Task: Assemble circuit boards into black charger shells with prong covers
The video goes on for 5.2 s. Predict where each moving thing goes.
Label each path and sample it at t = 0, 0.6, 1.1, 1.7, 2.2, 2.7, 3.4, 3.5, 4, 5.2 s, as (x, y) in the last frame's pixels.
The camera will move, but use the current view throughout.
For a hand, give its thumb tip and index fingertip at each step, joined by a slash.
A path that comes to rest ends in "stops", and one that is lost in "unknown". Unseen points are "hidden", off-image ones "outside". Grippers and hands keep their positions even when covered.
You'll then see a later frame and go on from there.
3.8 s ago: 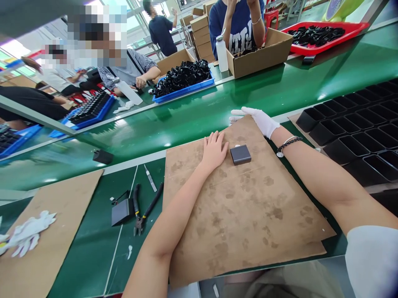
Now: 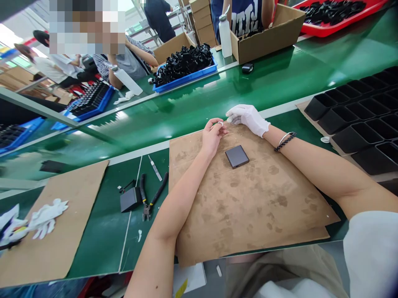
left hand: (223, 123)/(221, 122) (224, 122)/(218, 123) (225, 122)/(220, 124) (226, 123)/(218, 126) (228, 123)/(224, 124) (228, 123)/(226, 124) stops
right hand: (227, 112)/(229, 115) (229, 107)/(229, 112) (237, 102)/(230, 104) (249, 86)/(231, 97) (249, 84)/(232, 99) (249, 85)/(234, 100) (248, 86)/(233, 101) (246, 87)/(233, 101) (243, 94)/(234, 102) (246, 96)/(244, 95)

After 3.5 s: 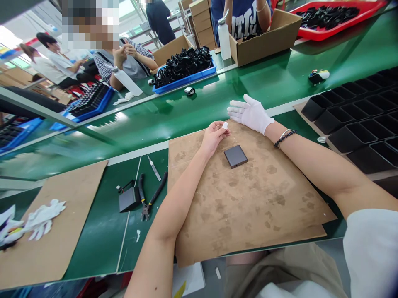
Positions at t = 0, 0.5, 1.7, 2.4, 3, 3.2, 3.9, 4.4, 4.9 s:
small white putty piece: (225, 125) (226, 125) (226, 123) (228, 125) (216, 138) (202, 151) (148, 200) stops
green circuit board with prong cover: (318, 77) (318, 77) (318, 77) (318, 77) (255, 90) (254, 88) (250, 92) (268, 80) (235, 112)
left hand: (228, 126)/(224, 124) (229, 126)/(225, 126) (226, 126)/(226, 125) (228, 127)/(228, 126) (215, 139)/(214, 139) (186, 141)/(184, 143) (239, 101)/(235, 97) (236, 109)/(244, 97) (244, 154)/(228, 127)
right hand: (245, 88)/(232, 102) (241, 95)/(232, 103) (244, 97)/(242, 96) (246, 99)/(255, 89) (249, 96)/(257, 91) (250, 94)/(248, 93) (243, 99)/(258, 89) (238, 96)/(238, 92) (232, 99)/(228, 100)

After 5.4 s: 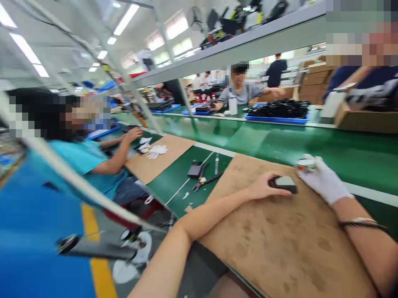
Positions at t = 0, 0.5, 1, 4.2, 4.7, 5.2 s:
black charger shell: (284, 185) (265, 165) (266, 169) outside outside (395, 135)
green circuit board with prong cover: (308, 164) (295, 159) (281, 158) hidden outside outside
left hand: (293, 195)/(284, 178) (270, 168)/(271, 172) (267, 166)/(268, 168) outside outside outside/(358, 131)

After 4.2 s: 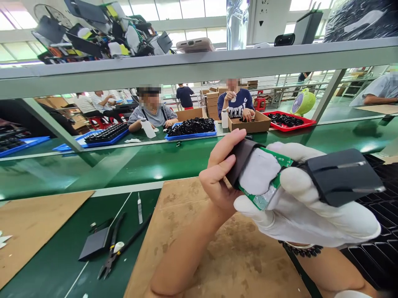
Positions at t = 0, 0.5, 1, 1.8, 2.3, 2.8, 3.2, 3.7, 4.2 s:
black charger shell: (241, 162) (236, 148) (237, 143) (208, 175) (199, 184) (201, 192) (203, 196) stops
left hand: (241, 172)/(243, 142) (254, 156)/(238, 147) (257, 159)/(227, 142) (194, 143)/(187, 126) (177, 134)/(164, 126) unknown

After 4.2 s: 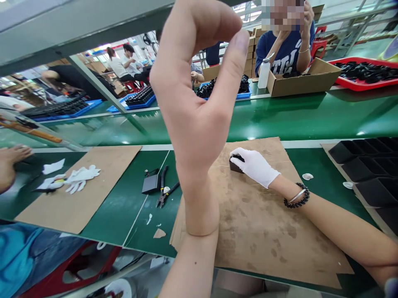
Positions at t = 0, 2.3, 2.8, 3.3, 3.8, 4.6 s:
black charger shell: (236, 164) (259, 132) (239, 154) (281, 113) (288, 117) (293, 132)
right hand: (232, 158)/(230, 157) (264, 123)/(261, 125) (239, 157)/(237, 152) (301, 95)/(292, 87) (312, 100)/(300, 90) (290, 133)/(292, 125)

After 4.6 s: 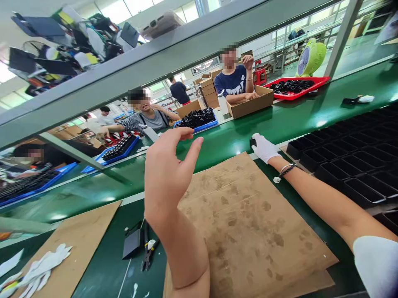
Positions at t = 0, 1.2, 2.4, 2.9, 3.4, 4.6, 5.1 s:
black charger shell: (254, 144) hidden (205, 164) stops
row of black charger shells: hidden hidden outside outside (325, 234) (202, 182) (202, 182)
black charger shell: hidden hidden hidden outside (282, 235) (176, 192) (178, 223)
green circuit board with prong cover: (359, 100) (359, 100) (359, 100) (359, 100) (359, 100) (269, 133) (245, 190)
left hand: (199, 139)/(197, 135) (272, 164)/(266, 158) outside outside (293, 252)/(298, 230) (181, 199)/(171, 174) (180, 237)/(174, 211)
right hand: (253, 145)/(252, 139) outside/(363, 81) outside outside (343, 231)/(351, 232) (264, 127)/(266, 128) (256, 197)/(254, 188)

